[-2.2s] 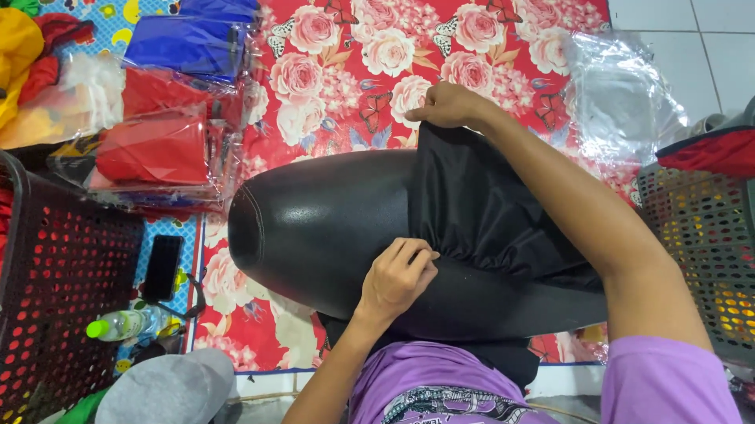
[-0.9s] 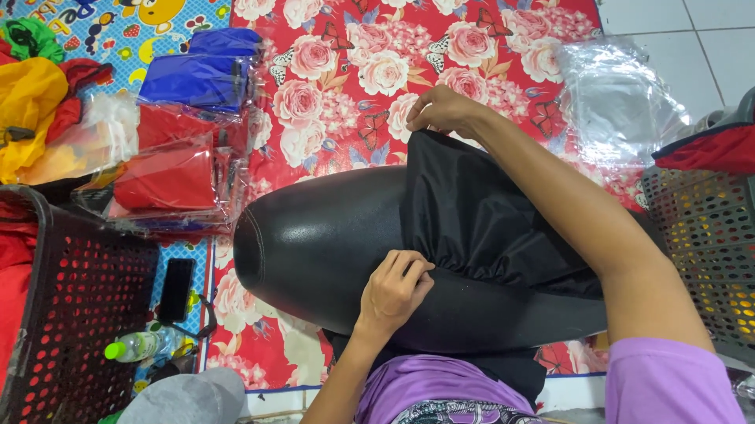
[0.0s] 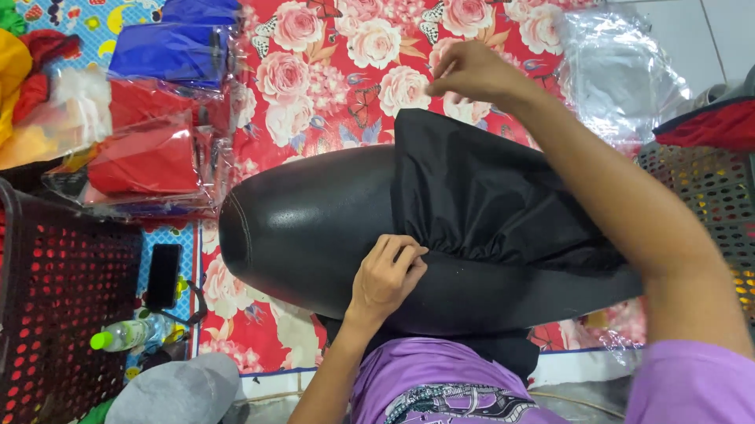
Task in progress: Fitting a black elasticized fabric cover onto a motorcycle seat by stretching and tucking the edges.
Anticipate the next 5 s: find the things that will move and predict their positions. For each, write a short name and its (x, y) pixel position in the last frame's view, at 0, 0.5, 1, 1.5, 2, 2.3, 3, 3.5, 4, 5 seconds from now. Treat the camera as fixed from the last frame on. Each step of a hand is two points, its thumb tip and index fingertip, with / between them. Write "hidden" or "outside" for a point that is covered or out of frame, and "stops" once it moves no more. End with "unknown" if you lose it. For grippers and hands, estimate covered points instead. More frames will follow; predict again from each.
black elasticized fabric cover: (484, 194) (480, 190) (482, 196) (472, 194) (473, 196) (452, 202) (442, 205) (443, 219) (445, 225) (444, 203)
left hand: (415, 246)/(415, 258) (390, 220)/(397, 215) (382, 208)/(390, 209) (372, 205)/(381, 207) (372, 205)/(379, 207) (343, 200)/(350, 195) (342, 156)/(359, 144) (403, 289)/(413, 311) (419, 280)/(414, 301) (413, 290)/(416, 293)
right hand: (424, 90)/(435, 86) (624, 266)/(631, 253) (581, 296)/(592, 277) (563, 298)/(579, 282) (562, 300)/(574, 292) (547, 310)/(572, 300) (452, 360)/(457, 341) (439, 363)/(437, 345) (461, 408)/(451, 372) (415, 246)/(407, 249)

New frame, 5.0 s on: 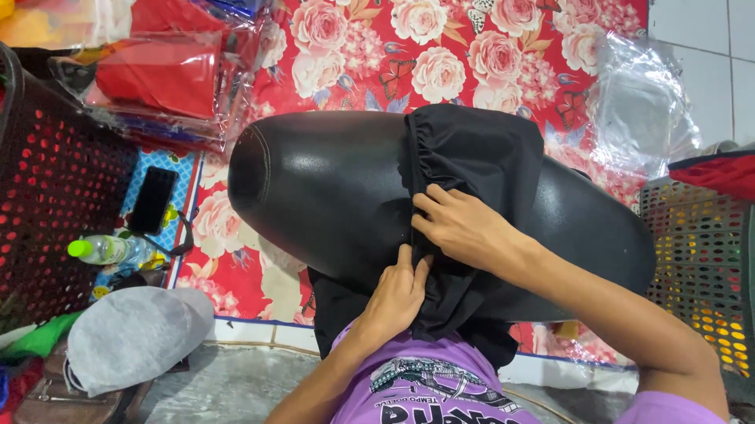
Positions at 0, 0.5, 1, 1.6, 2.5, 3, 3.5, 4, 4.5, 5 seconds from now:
black elasticized fabric cover: (472, 183) (470, 180) (479, 189) (482, 202) (491, 198) (487, 196) (477, 193) (471, 190) stops
left hand: (423, 260)/(421, 265) (424, 253)/(419, 263) (427, 263)/(421, 270) (436, 261)/(423, 278) (433, 273)/(447, 278) (474, 305)/(445, 270) (467, 233)/(440, 247) (456, 233)/(435, 243) (456, 234)/(434, 231) (472, 270)/(481, 231)
right hand: (432, 219)/(423, 220) (434, 211)/(417, 211) (431, 218)/(427, 215) (476, 311)/(459, 295) (497, 295)/(471, 270) (482, 288)/(477, 286) (482, 240)/(478, 234) (491, 224)/(480, 233) (475, 218)/(480, 223) (478, 220)/(483, 224)

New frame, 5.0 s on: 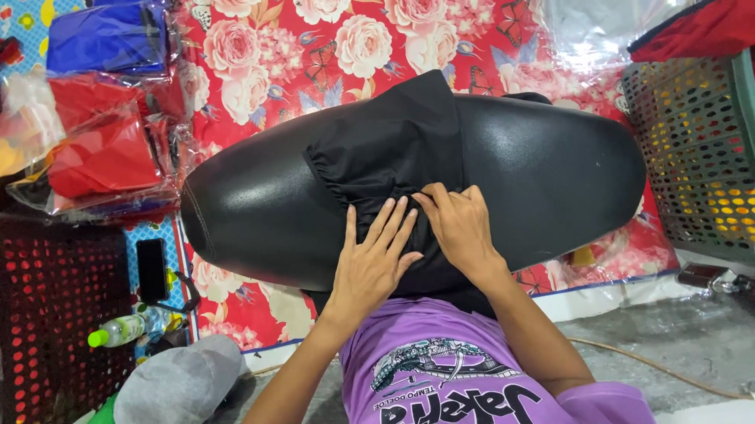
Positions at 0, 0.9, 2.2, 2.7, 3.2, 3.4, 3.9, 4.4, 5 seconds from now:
black elasticized fabric cover: (392, 167) (395, 171) (423, 189) (419, 182) (413, 178) (413, 177) (409, 178) (416, 172) (417, 172)
left hand: (423, 250)/(418, 209) (425, 257)/(416, 213) (387, 193)/(374, 200) (387, 167)/(362, 181) (381, 157)/(359, 172) (381, 155)/(358, 168) (380, 148)/(356, 146) (435, 195)/(397, 139) (431, 202)/(394, 137)
right hand: (418, 196)/(425, 197) (436, 262)/(425, 244) (480, 160)/(469, 179) (452, 139)/(470, 167) (448, 136)/(467, 157) (452, 128)/(471, 154) (444, 125)/(463, 148) (445, 128)/(466, 145) (470, 130)/(482, 142)

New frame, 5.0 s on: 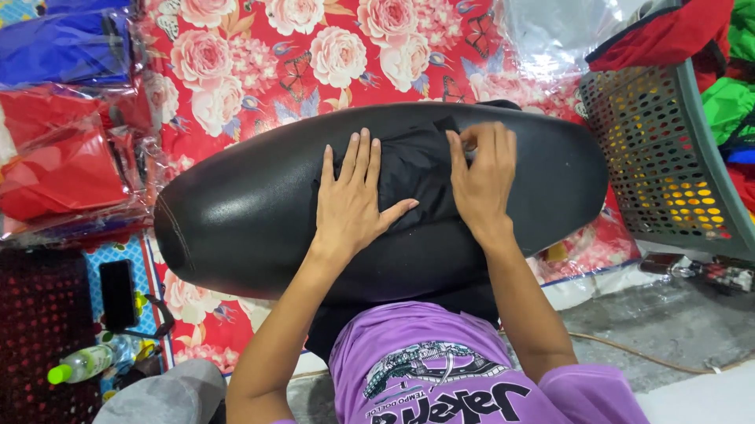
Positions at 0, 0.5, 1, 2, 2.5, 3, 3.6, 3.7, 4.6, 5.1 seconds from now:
black elasticized fabric cover: (401, 174) (400, 177) (412, 173) stops
right hand: (451, 132)/(463, 143) (378, 213)/(382, 157) (490, 141)/(492, 119) (451, 142)/(455, 150) (459, 157)/(462, 144) (461, 173)/(466, 156) (461, 189)/(470, 169) (461, 187)/(468, 170) (471, 206)/(473, 175) (462, 212)/(465, 205)

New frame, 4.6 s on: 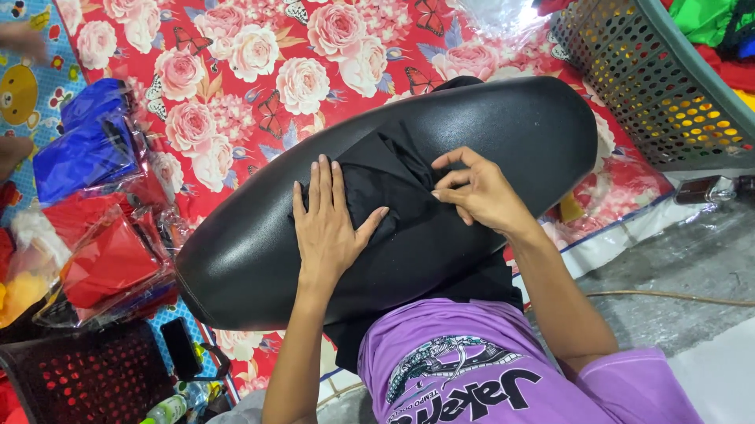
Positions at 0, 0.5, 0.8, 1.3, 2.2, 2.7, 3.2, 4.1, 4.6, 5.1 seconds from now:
black elasticized fabric cover: (377, 180) (376, 181) (376, 180) (376, 177) (375, 182) (373, 183) (356, 200) (357, 201) (358, 191) (362, 178)
left hand: (389, 209)/(336, 163) (388, 209)/(335, 163) (389, 209)/(336, 163) (389, 208)/(337, 163) (387, 210)/(336, 165) (389, 210)/(336, 165) (376, 208)/(336, 166) (327, 217)/(297, 204) (321, 220)/(302, 208) (397, 270)/(418, 252)
right hand: (440, 199)/(435, 167) (434, 207)/(437, 197) (424, 154)/(430, 149) (388, 114)/(394, 126) (417, 164)/(418, 152) (413, 156)/(422, 132) (363, 203)/(346, 161) (364, 201)/(348, 162) (361, 206)/(364, 200) (419, 204)/(392, 230)

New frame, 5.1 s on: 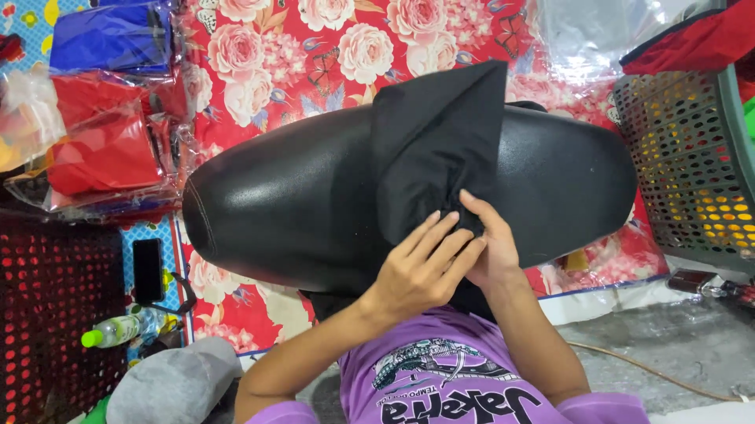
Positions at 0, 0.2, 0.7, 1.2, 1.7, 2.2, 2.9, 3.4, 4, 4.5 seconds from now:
black elasticized fabric cover: (436, 153) (423, 174) (421, 186) (422, 189) (420, 194) (414, 186) (416, 188) (421, 186) (416, 187) (413, 190)
left hand: (461, 249)/(482, 240) (465, 266)/(468, 254) (372, 150)/(362, 137) (349, 114)/(354, 130) (350, 125)/(350, 139) (355, 134)/(348, 142) (419, 126)/(401, 126) (450, 101)/(421, 110) (441, 110)/(409, 102) (398, 112)/(380, 128)
right hand: (470, 200)/(433, 215) (460, 206)/(442, 219) (456, 209)/(450, 221) (465, 212)/(467, 227) (462, 216)/(472, 227) (448, 211)/(447, 216) (446, 213)/(439, 212) (443, 208)/(452, 217) (442, 207)/(451, 218) (447, 211)/(445, 214)

